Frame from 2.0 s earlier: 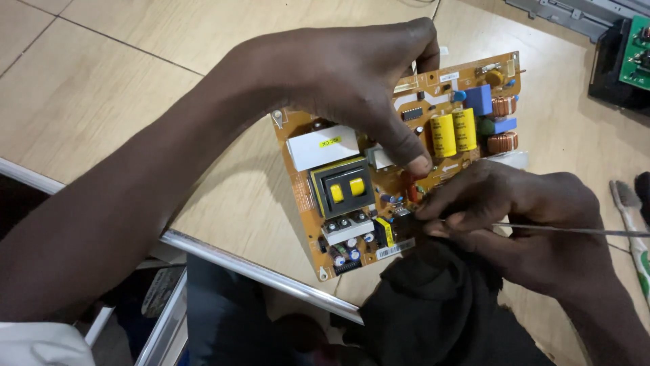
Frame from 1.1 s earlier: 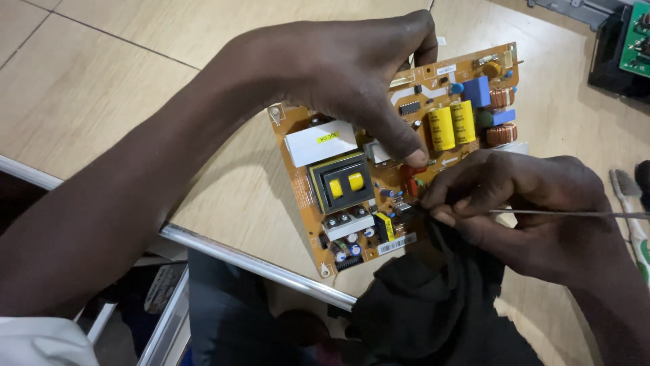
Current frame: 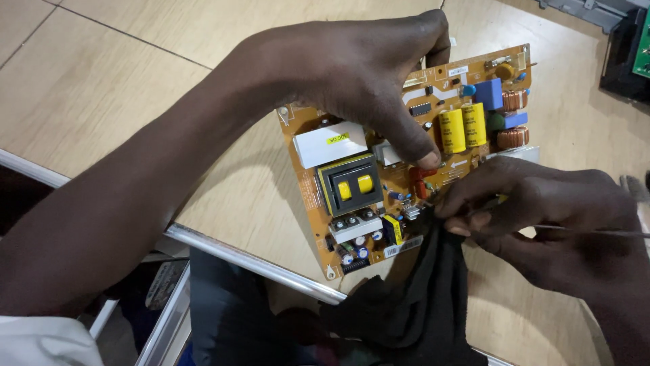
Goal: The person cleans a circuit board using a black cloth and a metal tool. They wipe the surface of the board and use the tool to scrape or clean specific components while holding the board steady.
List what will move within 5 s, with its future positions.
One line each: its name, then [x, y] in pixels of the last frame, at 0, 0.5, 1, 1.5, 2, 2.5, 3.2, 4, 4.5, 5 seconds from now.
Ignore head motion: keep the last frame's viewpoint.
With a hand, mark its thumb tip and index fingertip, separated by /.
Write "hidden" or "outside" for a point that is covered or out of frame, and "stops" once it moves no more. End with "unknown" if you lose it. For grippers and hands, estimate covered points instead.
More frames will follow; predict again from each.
orange circuit board: [407, 169] [408, 170] [407, 171] [401, 178] [435, 177] stops
black cloth: [416, 310] [412, 309] [409, 314] [397, 300] [399, 310] [273, 313] [246, 55] [249, 22] [245, 38] [244, 43]
thin metal tool: [543, 227] [537, 228] [536, 206] [532, 195] [543, 188] [551, 188] [559, 172] [579, 164] [544, 175] [535, 183]
left hand: [430, 173]/[428, 84] [427, 174]/[421, 82] [416, 160]/[411, 86] [414, 154]/[405, 88] [354, 365]/[292, 303] [197, 340]/[164, 317] [407, 225]/[409, 219] [440, 202]/[426, 205] [416, 181]/[415, 198] [422, 185]/[412, 200]
right hand: [467, 231]/[488, 239] [457, 228]/[483, 233] [460, 220]/[481, 219] [448, 208]/[475, 203] [448, 215]/[466, 208] [452, 218]/[472, 210] [463, 204]/[476, 194] [479, 192]/[509, 184] [458, 194]/[480, 189] [454, 207]/[469, 200]

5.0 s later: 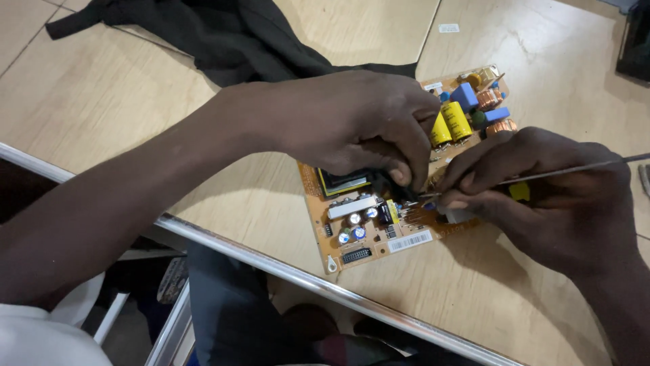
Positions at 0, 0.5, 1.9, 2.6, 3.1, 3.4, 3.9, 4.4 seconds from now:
black cloth: [236, 41] [246, 43] [249, 48] [253, 48] [255, 50] [254, 51] [252, 51] [259, 52]
right hand: [455, 202]/[470, 195] [454, 192]/[466, 191] [451, 209]/[471, 198] [465, 192]/[486, 182] [454, 199]/[469, 192] [458, 192]/[482, 185] [454, 198]/[475, 188] [457, 201]/[464, 195]

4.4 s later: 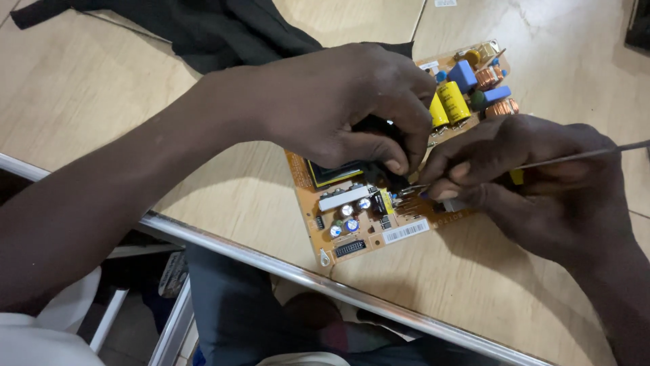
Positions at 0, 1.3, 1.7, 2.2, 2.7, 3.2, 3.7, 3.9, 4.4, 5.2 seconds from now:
thin metal tool: [530, 165] [523, 174] [532, 162] [553, 142] [543, 153] [534, 159] [530, 166] [532, 160] [530, 169] [538, 158]
left hand: [415, 170]/[402, 176] [415, 168]/[403, 172] [417, 169]/[408, 176] [424, 172]/[407, 176] [416, 188]/[405, 197] [416, 191]/[403, 179] [417, 188]/[401, 179] [414, 190]/[403, 181] [413, 191]/[403, 181] [414, 174]/[403, 165]
right hand: [451, 190]/[457, 183] [437, 188]/[448, 190] [448, 187]/[467, 184] [477, 166]/[523, 152] [463, 174]/[493, 164] [455, 183]/[481, 169] [441, 198]/[463, 185] [452, 183]/[481, 179] [449, 193]/[465, 185] [441, 191]/[462, 181]

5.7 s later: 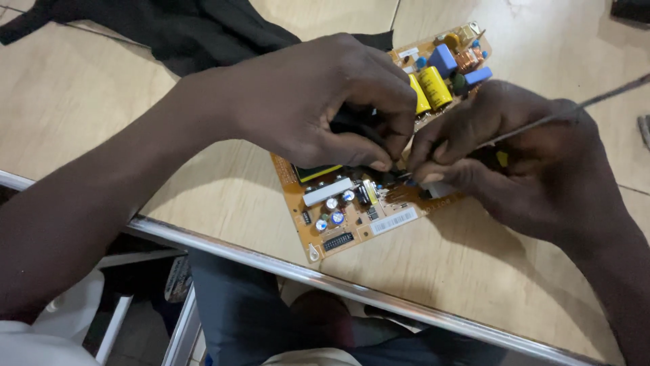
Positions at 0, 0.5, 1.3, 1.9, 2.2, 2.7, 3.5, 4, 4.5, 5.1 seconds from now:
black cloth: [208, 34] [198, 35] [201, 39] [204, 39] [202, 29] [206, 34] [198, 35] [204, 37] [204, 40] [194, 38]
thin metal tool: [523, 129] [516, 132] [516, 144] [521, 145] [544, 113] [536, 134] [520, 137] [519, 130] [510, 145] [506, 129]
left hand: [396, 168]/[386, 157] [391, 167]/[382, 156] [392, 169]/[380, 162] [395, 176]/[384, 163] [409, 153]/[395, 145] [408, 168]/[397, 160] [385, 145]/[392, 126] [396, 178]/[402, 129] [394, 168]/[406, 130] [377, 153]/[404, 111]
right hand: [429, 166]/[441, 172] [442, 164]/[458, 177] [421, 180]/[440, 172] [424, 181]/[444, 181] [474, 129]/[524, 110] [436, 171]/[464, 157] [427, 167]/[452, 157] [443, 152]/[493, 131] [419, 165]/[443, 164] [410, 154]/[434, 146]

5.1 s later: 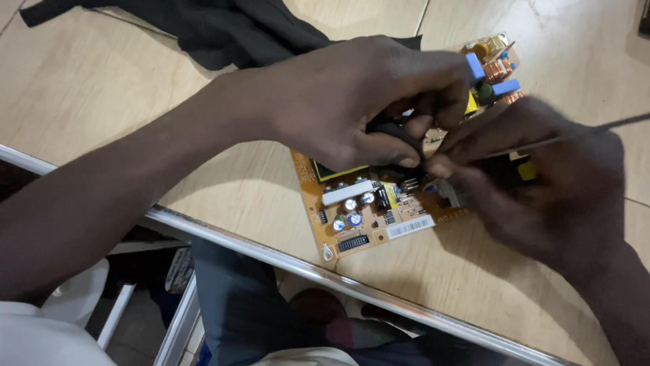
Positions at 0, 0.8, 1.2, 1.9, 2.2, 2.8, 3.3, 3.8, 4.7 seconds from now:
black cloth: [240, 33] [253, 28] [253, 30] [253, 28] [253, 27] [228, 11] [229, 9] [233, 18] [229, 23]
thin metal tool: [538, 144] [561, 141] [552, 155] [552, 151] [554, 147] [550, 130] [548, 142] [539, 168] [535, 152]
left hand: [406, 159]/[440, 119] [433, 165]/[445, 135] [432, 163]/[451, 129] [415, 152]/[453, 116] [412, 145]/[454, 112] [406, 148]/[418, 107] [406, 157]/[436, 124] [382, 149]/[428, 114] [385, 160]/[422, 117]
right hand: [436, 162]/[462, 156] [480, 154]/[531, 143] [457, 165]/[490, 162] [446, 173]/[460, 165] [447, 163]/[471, 160] [478, 124]/[528, 121] [445, 148]/[479, 147] [451, 177]/[447, 162] [431, 174]/[453, 165]

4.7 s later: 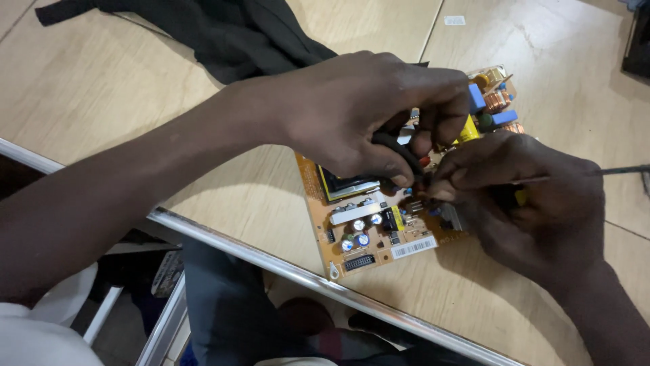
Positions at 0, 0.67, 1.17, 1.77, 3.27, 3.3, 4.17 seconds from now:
black cloth: [252, 41] [251, 40] [247, 34] [246, 35] [237, 20] [238, 20] [325, 89]
thin metal tool: [538, 179] [539, 165] [546, 170] [539, 179] [529, 175] [527, 179] [534, 124]
left hand: [396, 179]/[435, 142] [404, 170]/[436, 143] [408, 172]/[431, 142] [396, 172]/[437, 141] [381, 162]/[422, 142] [381, 164]/[423, 142] [412, 70]/[415, 28]
right hand: [438, 193]/[459, 186] [463, 174]/[486, 180] [455, 177]/[484, 182] [446, 185]/[470, 182] [442, 193]/[463, 188] [438, 193]/[458, 188] [543, 126]/[551, 126]

